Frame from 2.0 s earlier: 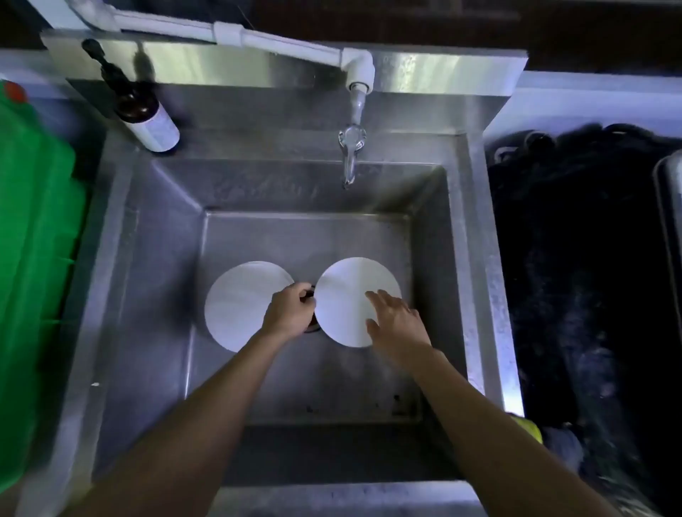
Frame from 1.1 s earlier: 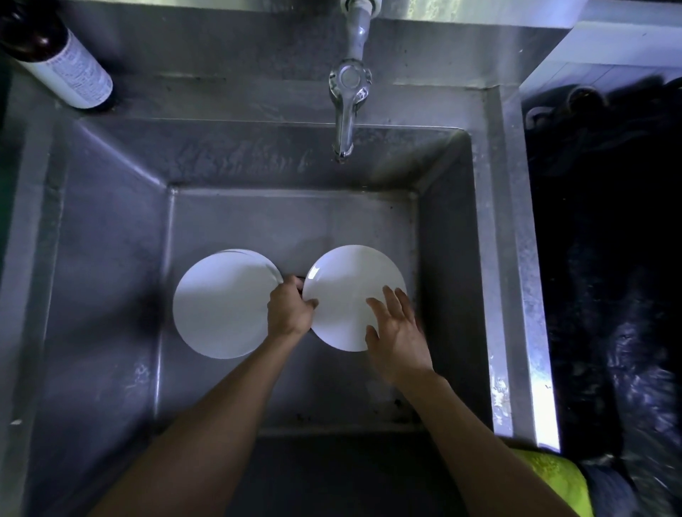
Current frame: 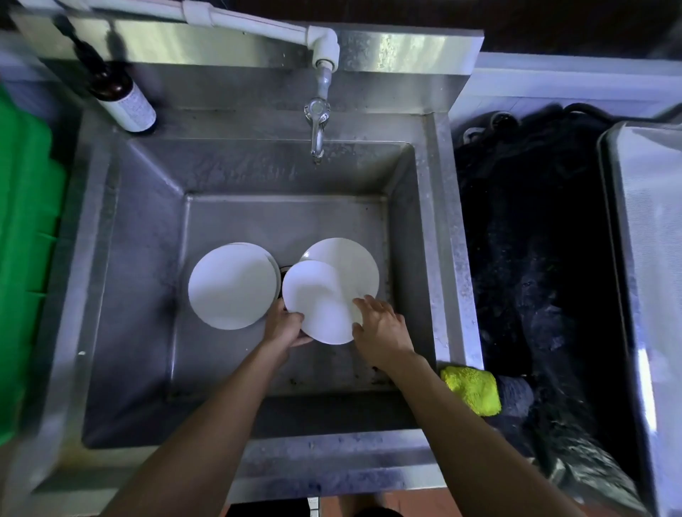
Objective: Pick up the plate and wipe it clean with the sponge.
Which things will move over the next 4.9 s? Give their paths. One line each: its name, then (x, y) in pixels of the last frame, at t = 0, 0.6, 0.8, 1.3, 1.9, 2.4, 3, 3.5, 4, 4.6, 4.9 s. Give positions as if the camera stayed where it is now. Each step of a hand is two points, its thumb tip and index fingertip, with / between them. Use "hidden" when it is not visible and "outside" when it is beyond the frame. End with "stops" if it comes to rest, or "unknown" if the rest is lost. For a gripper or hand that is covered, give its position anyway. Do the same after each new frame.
white round plate: (324, 302) (349, 329) (362, 341) (377, 365) (374, 369) (345, 383) (286, 356) (254, 358) (213, 325) (247, 294) (251, 300)
yellow and gray sponge cloth: (485, 391) (485, 391) (485, 391) (485, 391) (463, 393) (351, 393) (296, 360) (220, 310) (258, 255) (256, 323) (266, 344)
left hand: (300, 315)/(301, 292) (318, 345)/(318, 312) (328, 352)/(330, 319) (339, 368)/(341, 334) (332, 376)/(330, 336) (302, 406)/(304, 366) (242, 391)/(258, 339) (202, 370)/(225, 338) (181, 351)/(200, 313) (219, 322)/(223, 294) (221, 334)/(220, 299)
right hand: (357, 324)/(355, 300) (422, 376)/(424, 340) (439, 395)/(443, 360) (431, 410)/(459, 370) (441, 417)/(447, 379) (334, 414)/(342, 364) (289, 379)/(289, 336) (200, 329)/(206, 282) (241, 257)/(257, 217) (245, 336)/(264, 288) (256, 361)/(269, 311)

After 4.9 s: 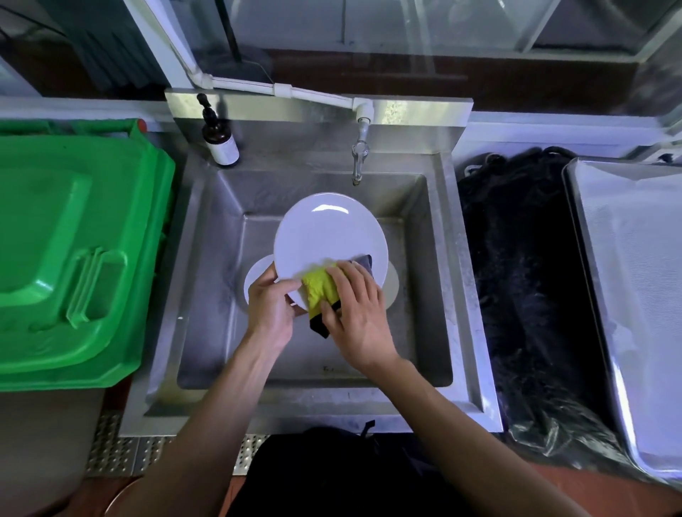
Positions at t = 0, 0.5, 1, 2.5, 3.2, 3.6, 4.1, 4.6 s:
white round plate: (330, 253) (342, 268) (366, 285) (356, 243) (358, 249) (358, 256) (356, 274) (354, 269)
yellow and gray sponge cloth: (332, 290) (373, 270) (340, 268) (390, 272) (400, 259) (408, 251) (401, 250) (400, 252)
left hand: (301, 285)/(303, 260) (313, 301)/(317, 276) (330, 314)/(335, 290) (337, 286)/(331, 258) (334, 287)/(330, 261) (324, 290)/(326, 269) (319, 289)/(338, 265) (310, 275)/(343, 249)
right hand: (326, 300)/(333, 271) (365, 272)/(374, 248) (332, 279)/(332, 249) (381, 273)/(405, 251) (395, 260)/(419, 240) (394, 259)/(417, 227) (391, 267)/(404, 225) (392, 268)/(400, 233)

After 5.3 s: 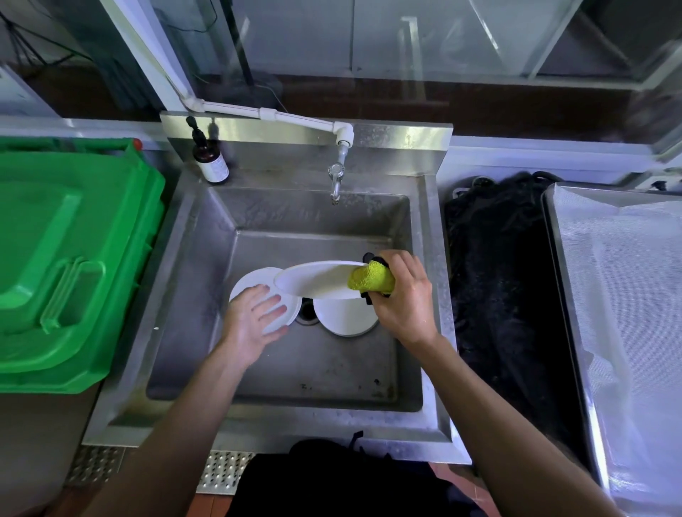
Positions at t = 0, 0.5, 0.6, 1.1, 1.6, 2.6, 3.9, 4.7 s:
white round plate: (323, 279) (318, 280) (319, 278) (307, 275) (313, 282) (311, 272) (330, 302) (339, 310)
yellow and gray sponge cloth: (373, 277) (365, 288) (365, 289) (357, 283) (333, 282) (346, 293) (334, 263) (340, 260)
left hand: (268, 288)/(278, 294) (294, 277)/(299, 278) (293, 275)/(299, 277) (290, 279)/(291, 269) (299, 291)/(303, 276) (297, 288)/(294, 274) (313, 314)/(319, 291) (324, 318)/(325, 294)
right hand: (375, 291)/(375, 262) (373, 287)/(369, 267) (373, 289)/(369, 267) (349, 305)/(365, 251) (326, 301)/(337, 258) (337, 307)/(350, 279) (328, 274)/(332, 246) (333, 257)/(337, 237)

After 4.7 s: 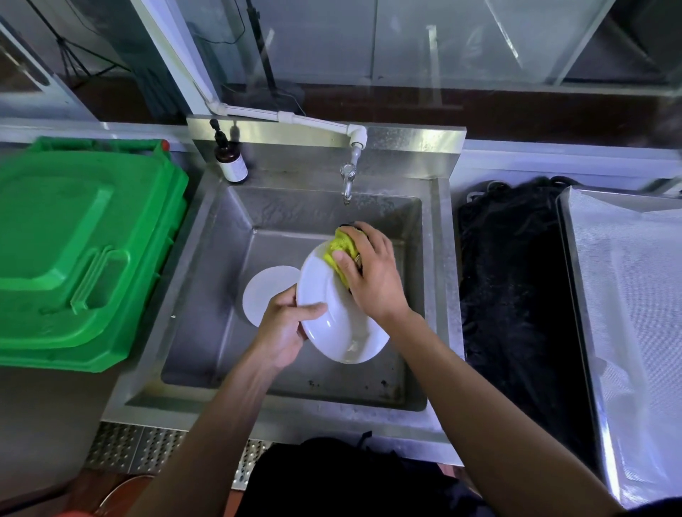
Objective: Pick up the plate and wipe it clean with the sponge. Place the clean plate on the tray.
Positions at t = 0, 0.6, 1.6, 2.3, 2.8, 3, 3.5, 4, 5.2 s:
white round plate: (343, 302) (334, 273) (305, 251) (299, 253) (300, 266) (316, 262) (457, 242) (633, 248) (650, 268)
yellow and gray sponge cloth: (345, 254) (349, 267) (334, 276) (337, 254) (317, 240) (335, 245) (476, 287) (676, 340) outside
left hand: (327, 308)/(330, 286) (324, 282)/(327, 270) (279, 264)/(286, 252) (269, 268)/(284, 254) (277, 275)/(287, 263) (302, 268)/(308, 254) (425, 253)/(436, 255) (607, 260)/(680, 263) (606, 299)/(652, 293)
right hand: (339, 250)/(344, 232) (341, 273)/(353, 252) (322, 280)/(344, 261) (331, 253)/(349, 234) (310, 250)/(318, 226) (331, 256)/(336, 229) (465, 291)/(481, 267) (663, 347)/(681, 325) outside

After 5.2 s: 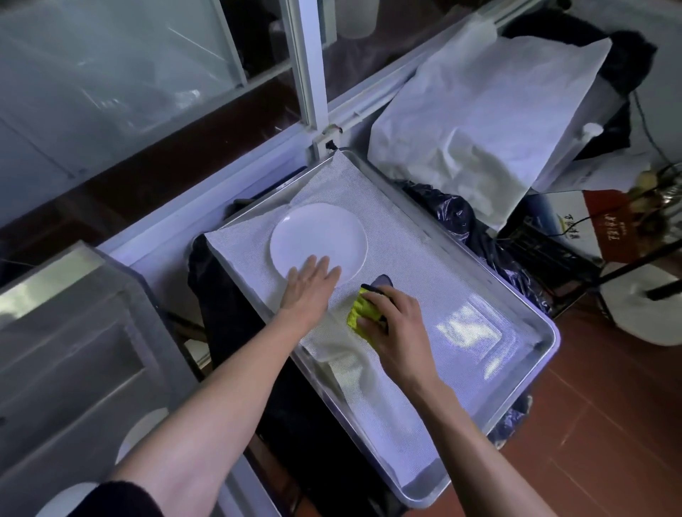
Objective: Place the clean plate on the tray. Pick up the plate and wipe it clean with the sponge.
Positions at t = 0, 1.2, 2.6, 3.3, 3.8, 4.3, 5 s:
white round plate: (156, 449) (156, 449) (160, 454) (172, 451) (155, 468) (117, 493) (68, 506)
yellow and gray sponge cloth: (369, 309) (94, 484) (124, 473) (127, 481) (118, 493) (31, 510) outside
left hand: (311, 295)/(335, 263) (60, 511)/(73, 481) (107, 506)/(124, 485) (129, 488)/(126, 485) (114, 510)/(117, 490) outside/(68, 514) outside
right hand: (362, 319)/(363, 297) (78, 484)/(86, 450) (117, 478)/(122, 457) (123, 486)/(128, 463) (114, 498)/(118, 474) outside/(29, 491) outside

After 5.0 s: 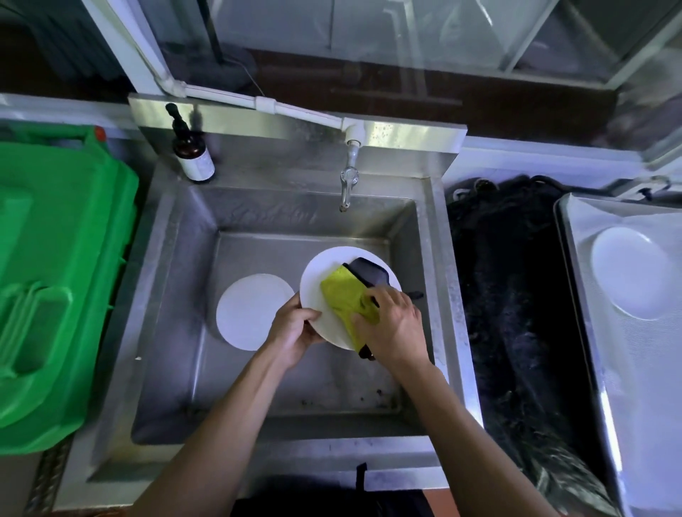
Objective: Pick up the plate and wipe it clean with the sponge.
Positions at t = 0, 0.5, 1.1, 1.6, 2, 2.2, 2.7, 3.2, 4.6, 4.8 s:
white round plate: (350, 298) (381, 312) (403, 344) (408, 332) (401, 323) (379, 316) (324, 306) (308, 329) (268, 281) (259, 271)
yellow and gray sponge cloth: (357, 298) (381, 301) (380, 295) (419, 303) (395, 331) (380, 332) (362, 301) (316, 270) (297, 294) (271, 298)
left hand: (317, 320)/(326, 296) (343, 337)/(351, 305) (362, 368)/(366, 331) (375, 370)/(372, 325) (372, 362)/(371, 318) (351, 364)/(349, 319) (292, 349)/(294, 315) (261, 346)/(277, 312) (235, 318)/(242, 283) (226, 313)/(233, 274)
right hand: (358, 315)/(365, 298) (368, 327)/(367, 288) (373, 320)/(370, 274) (411, 322)/(415, 280) (387, 362)/(383, 312) (371, 367)/(368, 317) (355, 324)/(365, 284) (302, 299)/(311, 256) (275, 308)/(300, 271) (246, 318)/(276, 280)

